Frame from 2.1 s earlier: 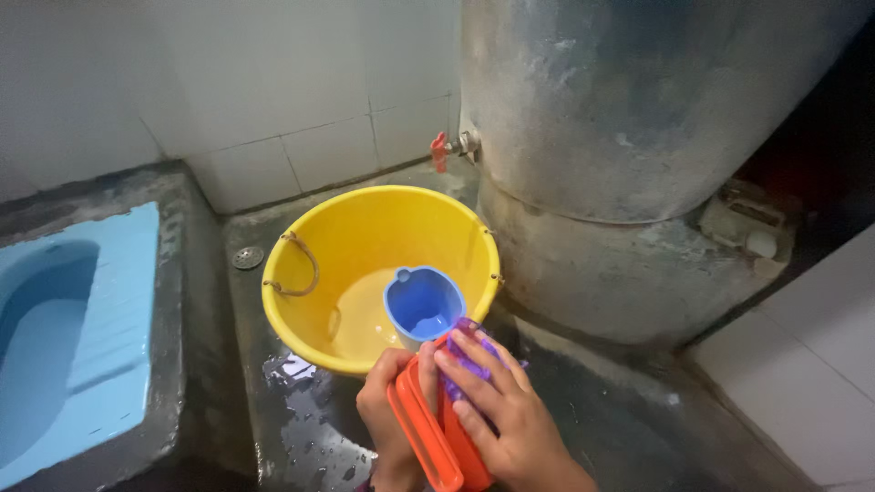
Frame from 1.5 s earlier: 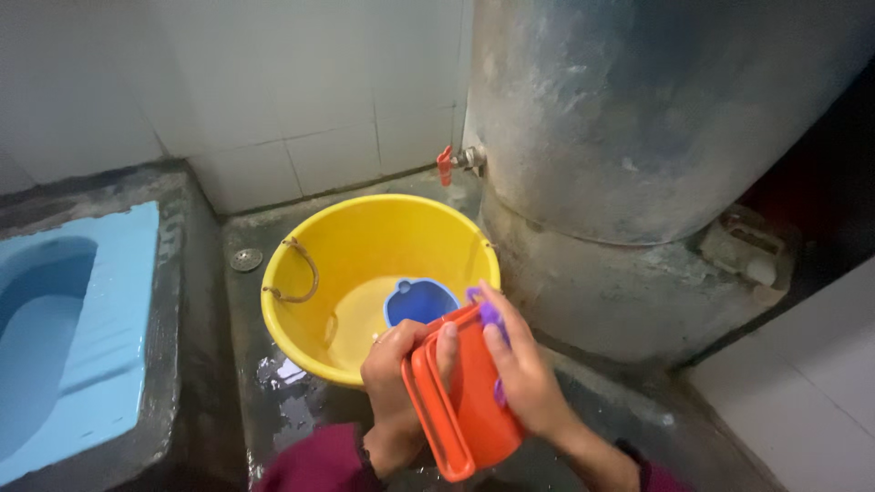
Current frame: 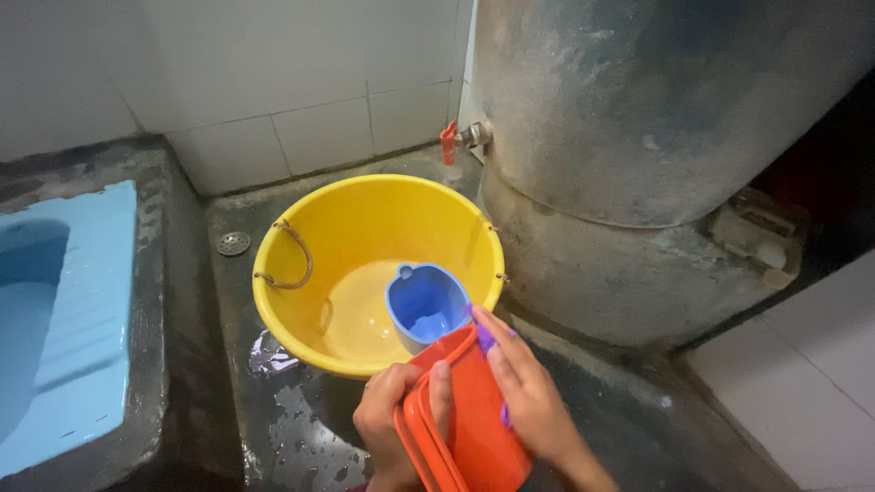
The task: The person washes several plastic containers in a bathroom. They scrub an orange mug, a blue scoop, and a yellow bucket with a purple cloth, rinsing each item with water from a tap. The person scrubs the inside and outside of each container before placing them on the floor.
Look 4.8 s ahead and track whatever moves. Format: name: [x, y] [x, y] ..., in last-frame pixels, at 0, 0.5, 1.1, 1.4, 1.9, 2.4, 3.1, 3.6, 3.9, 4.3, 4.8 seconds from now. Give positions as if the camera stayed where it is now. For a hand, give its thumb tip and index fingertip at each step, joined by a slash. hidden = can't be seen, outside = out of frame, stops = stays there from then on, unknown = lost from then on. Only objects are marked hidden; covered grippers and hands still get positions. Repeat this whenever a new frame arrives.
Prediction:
orange plastic mug: [472, 413] [457, 419] [466, 413] [464, 410] [450, 424] [436, 409] [416, 380] [420, 370] [416, 362] [423, 357] [415, 350]
purple scrubbing cloth: [488, 344] [482, 347] [483, 344] [482, 343] [477, 345] [511, 391] [524, 377] [469, 360] [472, 360] [462, 321] [419, 352]
left hand: [440, 368]/[426, 387] [425, 363]/[414, 381] [432, 371]/[418, 390] [429, 371]/[415, 390] [417, 366]/[413, 384] [404, 350]/[424, 348] [341, 359]/[349, 362] [364, 332]/[371, 351] stops
right hand: [495, 349]/[479, 314] [477, 388]/[463, 339] [491, 352]/[473, 317] [492, 349]/[468, 317] [471, 388]/[455, 334] [497, 346]/[468, 346] [519, 363]/[522, 348] [453, 374]/[450, 350] [462, 363]/[459, 342] [448, 328]/[446, 311] [417, 383]/[400, 355]

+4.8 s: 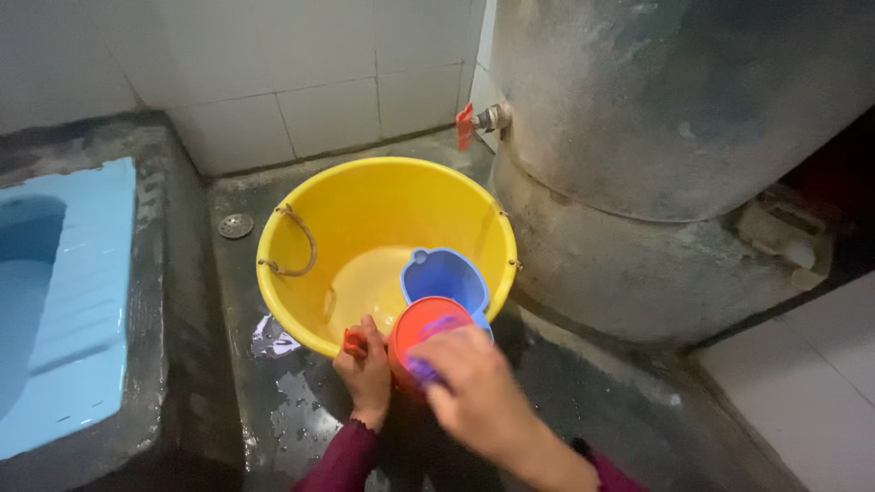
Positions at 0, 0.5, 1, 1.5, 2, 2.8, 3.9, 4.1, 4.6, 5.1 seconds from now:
orange plastic mug: [427, 342] [420, 339] [418, 329] [409, 332] [423, 330] [419, 323] stops
purple scrubbing cloth: [436, 348] [436, 306] [431, 303] [408, 322] [428, 302] [424, 278] [431, 317] [430, 321] [449, 298] [440, 301]
left hand: [367, 319]/[380, 339] [402, 356]/[354, 313] [446, 365]/[392, 295] [442, 360]/[390, 294] [458, 364]/[393, 298] [451, 359]/[386, 296] [450, 362]/[386, 296] [449, 361]/[383, 294] [446, 360]/[383, 298] [447, 365]/[381, 302]
right hand: [433, 382]/[416, 351] [435, 320]/[427, 297] [428, 311]/[427, 294] [405, 334]/[398, 310] [419, 315]/[417, 297] [421, 291]/[420, 277] [439, 329]/[426, 317] [445, 338]/[432, 318] [453, 305]/[446, 295] [452, 314]/[443, 298]

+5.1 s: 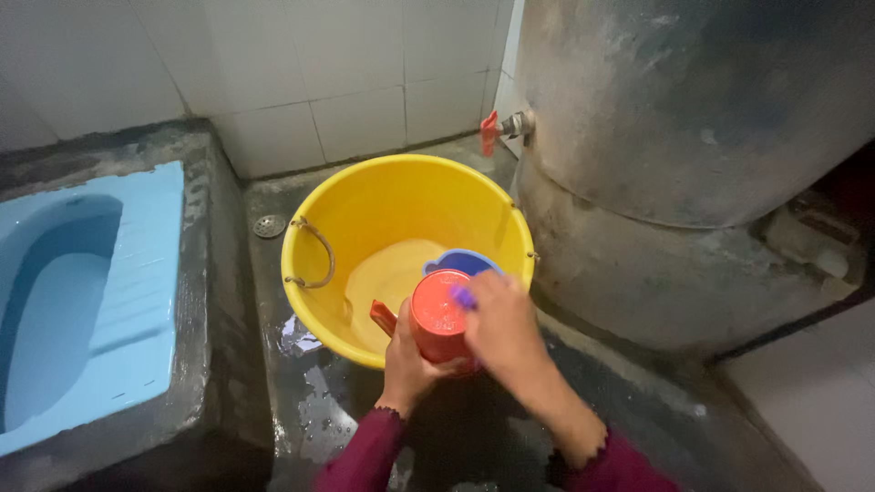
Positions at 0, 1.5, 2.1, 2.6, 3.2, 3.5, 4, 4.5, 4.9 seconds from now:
orange plastic mug: [443, 318] [439, 323] [446, 326] [476, 343] [587, 317] [586, 352] [560, 349] stops
blue plastic scoop mug: [463, 262] [463, 262] [463, 262] [463, 262] [463, 262] [469, 263] [446, 267] [451, 404] [463, 422]
purple scrubbing cloth: [463, 297] [474, 289] [496, 297] [501, 275] [657, 322] [624, 377] [600, 330] [485, 403] [473, 406]
left hand: [468, 361]/[406, 297] [448, 339]/[425, 313] [462, 344]/[432, 308] [467, 355]/[446, 310] [457, 314]/[460, 281] [485, 303]/[480, 302] [373, 256]/[391, 263] [392, 379]/[416, 386] [434, 419]/[434, 420]
right hand: [475, 309]/[466, 294] [456, 316]/[456, 274] [464, 334]/[468, 285] [504, 281]/[492, 260] [646, 308]/[646, 307] [623, 360]/[630, 367] [606, 304]/[619, 298] [489, 409]/[482, 385] [474, 421]/[470, 404]

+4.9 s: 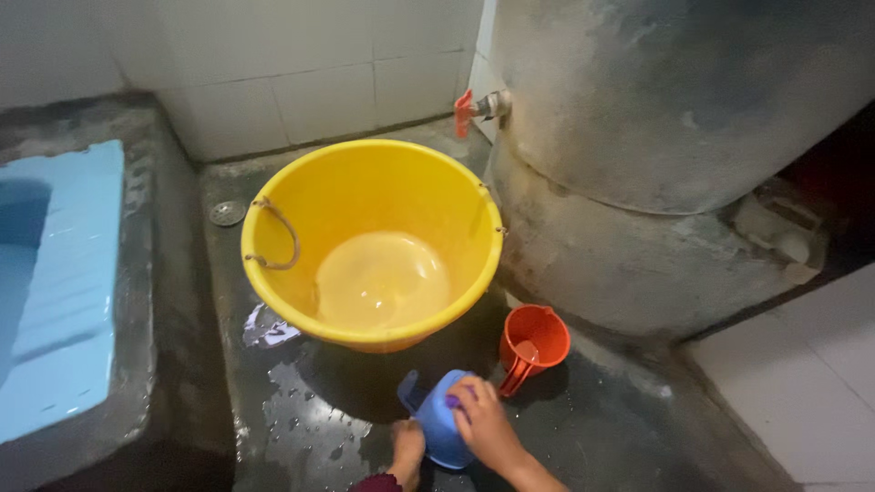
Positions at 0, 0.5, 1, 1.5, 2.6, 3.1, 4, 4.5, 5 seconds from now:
blue plastic scoop mug: [444, 418] [455, 400] [460, 404] [467, 395] [474, 394] [467, 401] stops
purple scrubbing cloth: [454, 400] [457, 400] [459, 386] [461, 415] [456, 412] [463, 397] [467, 387] [463, 416] [469, 390]
left hand: [414, 412]/[414, 412] [467, 419]/[439, 375] [473, 431]/[439, 378] [472, 417]/[439, 371] [465, 412]/[435, 370] [478, 424]/[445, 374] [482, 433]/[445, 379] stops
right hand: [455, 416]/[451, 398] [466, 405]/[458, 391] [467, 395]/[460, 386] [470, 412]/[464, 403] [464, 408]/[460, 403] [474, 403]/[469, 396] [477, 388]/[473, 383] [473, 411]/[470, 407] [477, 393]/[473, 390]

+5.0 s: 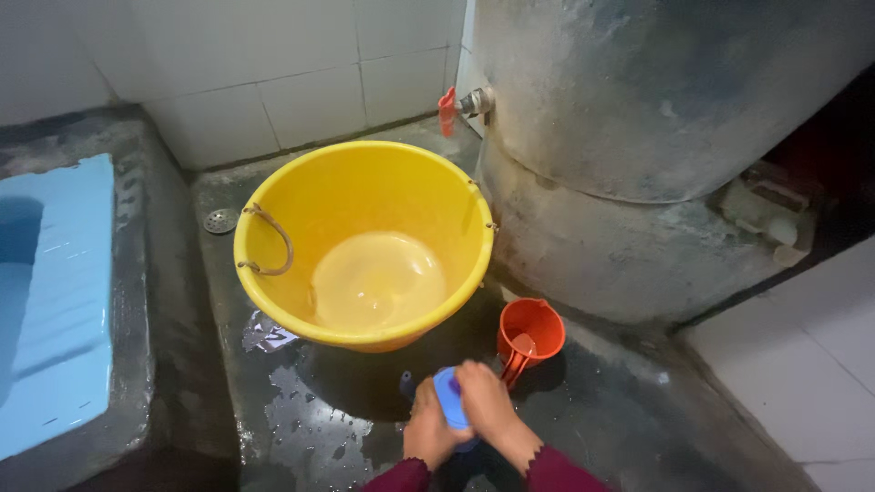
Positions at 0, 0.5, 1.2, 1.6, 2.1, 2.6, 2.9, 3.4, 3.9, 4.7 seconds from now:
purple scrubbing cloth: [455, 384] [453, 383] [453, 381] [450, 391] [442, 391] [443, 381] [444, 382] [443, 403] [449, 381] [446, 388]
right hand: [463, 387]/[460, 384] [459, 393]/[457, 390] [461, 384]/[455, 380] [459, 398]/[453, 393] [452, 388]/[449, 385] [452, 388]/[449, 382] [454, 386]/[451, 380] [451, 402]/[448, 396] [456, 382]/[454, 381] [449, 393]/[446, 389]

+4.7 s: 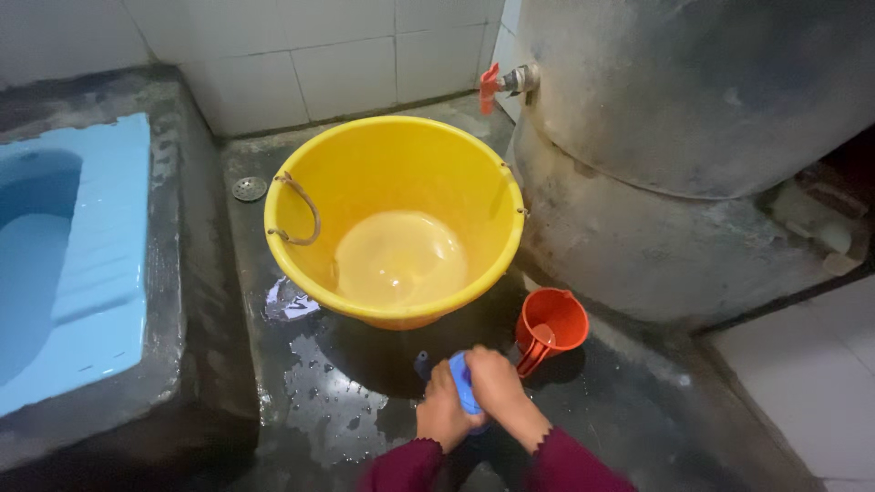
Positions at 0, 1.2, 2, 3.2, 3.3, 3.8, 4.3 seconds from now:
blue plastic scoop mug: [465, 384] [469, 383] [469, 387] [480, 407] [478, 421] [471, 399] [474, 408]
purple scrubbing cloth: [468, 373] [474, 365] [474, 368] [508, 394] [501, 415] [468, 407] [474, 383]
left hand: [485, 414]/[444, 363] [486, 416]/[448, 359] [485, 417]/[445, 363] [463, 462]/[454, 428] [462, 450]/[447, 421] [444, 402]/[436, 399] [441, 415]/[436, 406]
right hand: [470, 378]/[467, 374] [481, 368]/[477, 363] [481, 369]/[478, 362] [494, 401]/[494, 389] [496, 428]/[493, 413] [464, 434]/[460, 400] [451, 428]/[459, 383]

